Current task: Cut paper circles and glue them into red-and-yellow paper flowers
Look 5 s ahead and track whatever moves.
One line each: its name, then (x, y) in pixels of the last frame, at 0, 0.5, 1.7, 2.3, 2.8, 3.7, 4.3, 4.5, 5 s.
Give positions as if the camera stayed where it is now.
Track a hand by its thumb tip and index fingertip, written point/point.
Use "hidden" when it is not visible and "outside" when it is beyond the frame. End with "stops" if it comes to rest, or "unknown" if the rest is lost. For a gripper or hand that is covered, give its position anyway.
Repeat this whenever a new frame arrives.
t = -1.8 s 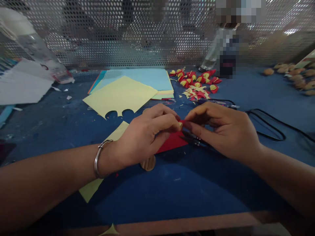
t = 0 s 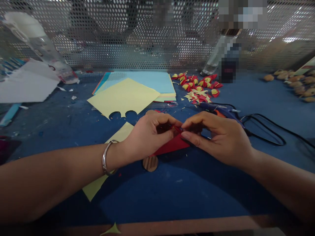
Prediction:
folded red paper petal: (178, 130) (180, 132) (186, 138) (181, 136) (180, 135) (182, 148) (187, 133) (186, 133) (184, 134)
small folded yellow paper petal: hidden hidden (187, 138) (184, 137) (181, 139) (181, 152) (186, 134) (185, 135) (183, 136)
left hand: (176, 132)/(183, 130) (176, 135)/(183, 132) (185, 146)/(188, 143) (178, 140)/(184, 139) (179, 139)/(180, 135) (187, 138)/(180, 134) (184, 137)/(179, 134) (184, 136)/(178, 132) (179, 137)/(177, 134)
right hand: (182, 134)/(183, 132) (186, 132)/(184, 133) (191, 136)/(186, 137) (189, 136)/(184, 137) (189, 136)/(183, 139) (187, 147)/(181, 148) (189, 133)/(186, 134) (189, 134)/(185, 134) (189, 135)/(184, 137)

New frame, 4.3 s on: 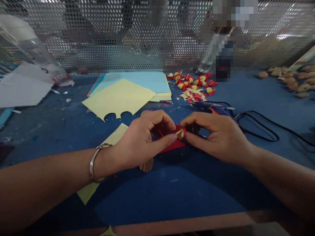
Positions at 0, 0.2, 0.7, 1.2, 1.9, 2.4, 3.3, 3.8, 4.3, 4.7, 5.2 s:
folded red paper petal: (181, 132) (180, 132) (178, 134) (179, 134) (178, 134) (177, 134) (174, 134) (174, 132) (174, 134) stops
small folded yellow paper petal: (180, 134) (179, 134) (177, 136) (177, 135) (177, 134) (176, 134) (173, 134) (169, 125) stops
left hand: (177, 137)/(173, 134) (177, 136)/(172, 132) (173, 136)/(171, 133) (173, 139)/(174, 139) (172, 138)/(174, 138) (164, 135)/(172, 136) (165, 133)/(170, 135) (166, 132)/(170, 137) (164, 135)/(168, 142) (164, 138)/(168, 143) (164, 142)/(169, 147)
right hand: (183, 133)/(180, 133) (183, 134)/(179, 134) (183, 134)/(178, 136) (183, 135)/(178, 136) (182, 134)/(179, 136) (181, 134)/(179, 137) (179, 134)/(174, 134) (178, 134)/(178, 140) (179, 134)/(177, 141) (177, 135)/(177, 144) (179, 137)/(181, 150)

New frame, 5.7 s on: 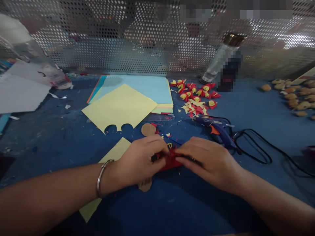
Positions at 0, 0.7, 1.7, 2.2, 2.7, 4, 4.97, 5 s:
folded red paper petal: (172, 154) (165, 137) (167, 142) (167, 142) (167, 142) (161, 134) (166, 137) (166, 137)
blue hot glue gun: (218, 127) (217, 124) (207, 127) (206, 127) (206, 127) (213, 124) (214, 126) (214, 126)
left hand: (162, 154)/(166, 159) (157, 138)/(157, 139) (157, 143)/(161, 147) (158, 144)/(161, 147) (158, 144)/(161, 147) (153, 134)/(153, 137) (158, 137)/(159, 140) (158, 137)/(159, 140)
right hand: (180, 158)/(177, 158) (208, 130)/(223, 127) (206, 137)/(215, 137) (208, 137)/(217, 140) (209, 137)/(219, 142) (211, 130)/(221, 130) (177, 145)/(173, 146) (177, 145)/(173, 146)

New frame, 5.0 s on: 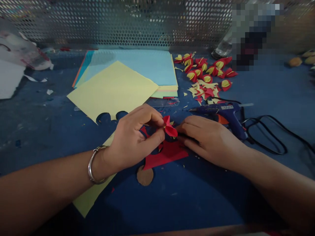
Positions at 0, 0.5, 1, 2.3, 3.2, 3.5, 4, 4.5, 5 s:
folded red paper petal: (170, 128) (169, 129) (171, 134) (172, 134) (173, 136) (173, 137) (172, 137) (171, 133) (172, 132)
small folded yellow paper petal: hidden hidden (183, 135) (184, 132) (179, 139) (178, 140) (175, 141) (175, 132) (174, 128)
left hand: (159, 127)/(161, 131) (159, 129)/(161, 133) (159, 134)/(166, 141) (162, 134)/(166, 144) (163, 136)/(166, 146) (164, 137)/(166, 146) (163, 138)/(164, 147) (159, 132)/(162, 139) (161, 130)/(164, 134)
right hand: (182, 136)/(176, 136) (182, 134)/(179, 137) (189, 134)/(188, 140) (186, 132)/(179, 124) (184, 141)/(181, 142) (183, 140)/(180, 143) (182, 140)/(178, 143) (184, 138)/(179, 130) (193, 134)/(186, 136)

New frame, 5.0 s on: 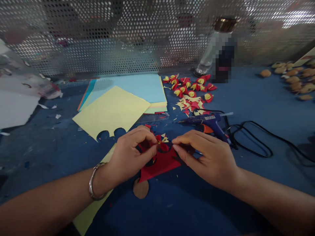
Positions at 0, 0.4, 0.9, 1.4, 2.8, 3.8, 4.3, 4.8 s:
folded red paper petal: (162, 144) (166, 121) (172, 98) hidden hidden hidden hidden hidden
small folded yellow paper petal: (164, 140) (165, 122) (172, 98) hidden hidden hidden hidden hidden
red paper sheet with cutouts: (161, 165) (161, 165) (161, 165) (161, 165) (159, 162) (176, 150) (168, 170) (161, 169)
round wooden disc template: (141, 188) (141, 188) (141, 188) (141, 188) (141, 188) (141, 191) (167, 166) (163, 161)
left hand: (153, 143)/(155, 146) (156, 127)/(163, 124) (168, 103)/(172, 99) (152, 141)/(155, 144) (148, 166)/(146, 167) (137, 192)/(139, 191) (159, 159)/(158, 162) (163, 157)/(151, 156)
right hand: (179, 144)/(173, 147) (177, 156)/(171, 157) (176, 157)/(170, 157) (183, 151)/(180, 153) (181, 160)/(181, 156) (195, 141)/(200, 138) (174, 160)/(176, 157) (171, 165)/(172, 142)

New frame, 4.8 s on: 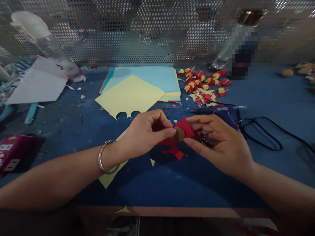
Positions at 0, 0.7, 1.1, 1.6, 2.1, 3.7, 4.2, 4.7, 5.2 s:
red paper sheet with cutouts: (180, 134) (167, 146) (164, 148) (171, 139) (176, 131) (183, 132) (171, 118) (165, 114) (167, 118)
round wooden disc template: (178, 134) (180, 136) (178, 139) (179, 139) (183, 132) (181, 137) (169, 120) (166, 113) (168, 116)
dark scissors: (205, 146) (205, 146) (205, 146) (205, 146) (205, 146) (205, 146) (205, 146) (199, 138) (196, 136)
left hand: (178, 131)/(166, 131) (179, 133)/(179, 137) (177, 142)/(180, 139) (175, 142)/(181, 122) (175, 127)/(163, 132) (183, 145)/(165, 147) (171, 120)/(172, 121) (168, 113)/(169, 112) (170, 116)/(170, 116)
right hand: (184, 139)/(186, 122) (183, 143)/(179, 132) (182, 146)/(178, 135) (184, 140)/(182, 125) (189, 132)/(188, 126) (182, 139)/(183, 133) (196, 145)/(199, 143) (204, 147)/(212, 151) (200, 142)/(208, 147)

